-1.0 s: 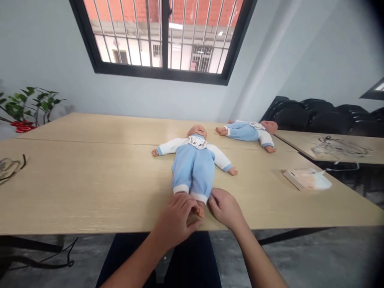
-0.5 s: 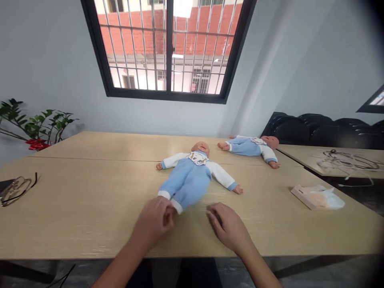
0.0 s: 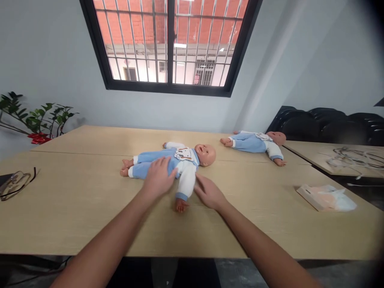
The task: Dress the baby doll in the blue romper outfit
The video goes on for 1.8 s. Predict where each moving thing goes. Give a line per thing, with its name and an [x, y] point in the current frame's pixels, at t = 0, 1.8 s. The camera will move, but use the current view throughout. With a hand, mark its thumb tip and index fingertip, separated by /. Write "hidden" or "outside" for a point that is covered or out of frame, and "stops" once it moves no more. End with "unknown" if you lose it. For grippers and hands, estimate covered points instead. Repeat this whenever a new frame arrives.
baby doll: [176, 160] [112, 129]
left hand: [175, 169]/[170, 159] [124, 136]/[118, 134]

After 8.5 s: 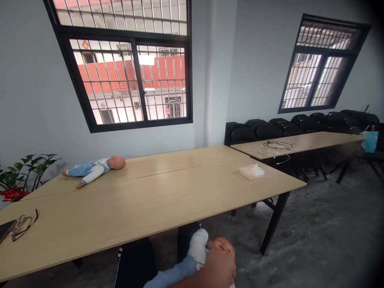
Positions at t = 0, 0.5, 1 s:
blue romper with white bib: hidden [196, 277] [191, 269]

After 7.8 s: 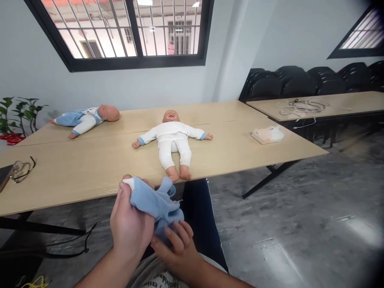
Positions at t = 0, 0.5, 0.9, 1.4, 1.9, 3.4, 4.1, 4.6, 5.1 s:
blue romper with white bib: [160, 208] [168, 149] [169, 124] [176, 155] [175, 155] [175, 147] [172, 141] [174, 142] [176, 142]
left hand: [124, 178]/[132, 180] [127, 97]/[127, 108] [133, 124]/[135, 125] [164, 133]/[163, 128] [171, 140]/[166, 140] [167, 141]/[161, 145] [159, 126]/[163, 131] [168, 145]/[168, 142] [168, 147]/[171, 143]
right hand: [157, 252]/[151, 248] [202, 123]/[196, 117] [207, 133]/[195, 126] [168, 132]/[166, 131] [167, 129]/[170, 131] [169, 136]/[168, 138] [169, 136]/[166, 134] [170, 131]/[168, 129] [170, 132]/[168, 131]

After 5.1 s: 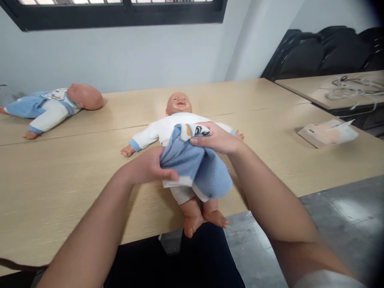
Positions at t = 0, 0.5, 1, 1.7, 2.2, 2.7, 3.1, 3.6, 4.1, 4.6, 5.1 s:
baby doll: [181, 123] [181, 123] [185, 139] [185, 129] [184, 126] [183, 125] [184, 124] [183, 126] [181, 123] [184, 127] [183, 129]
blue romper with white bib: [196, 160] [217, 199] [228, 223] [198, 204] [186, 193] [180, 190] [180, 194] [178, 193] [188, 161] [189, 141] [191, 149]
left hand: [184, 175]/[184, 158] [202, 218]/[210, 210] [236, 246]/[241, 240] [168, 195]/[169, 185] [154, 189]/[152, 189] [156, 188]/[146, 175] [163, 183]/[150, 165] [159, 179]/[145, 163] [150, 177]/[133, 168] [160, 202]/[144, 192] [152, 192]/[151, 199]
right hand: [187, 143]/[180, 137] [184, 136]/[189, 157] [168, 175]/[178, 168] [167, 169]/[175, 154] unknown

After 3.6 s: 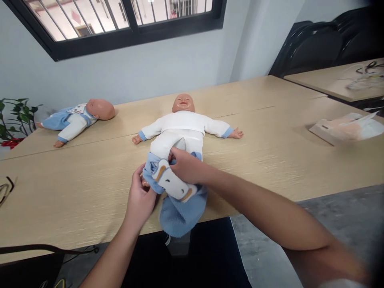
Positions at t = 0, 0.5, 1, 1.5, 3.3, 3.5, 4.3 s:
blue romper with white bib: [177, 192] [184, 161] [188, 143] [189, 151] [180, 146] [180, 150] [178, 149]
left hand: [159, 178]/[148, 164] [151, 177]/[137, 169] [159, 200]/[145, 190] [152, 190]/[152, 197] [183, 139]/[194, 130] unknown
right hand: [161, 167]/[167, 162] [187, 143]/[192, 146] [201, 112]/[201, 119] [204, 128]/[198, 127] [189, 128]/[188, 126] [192, 127]/[192, 125] [187, 130]/[188, 127]

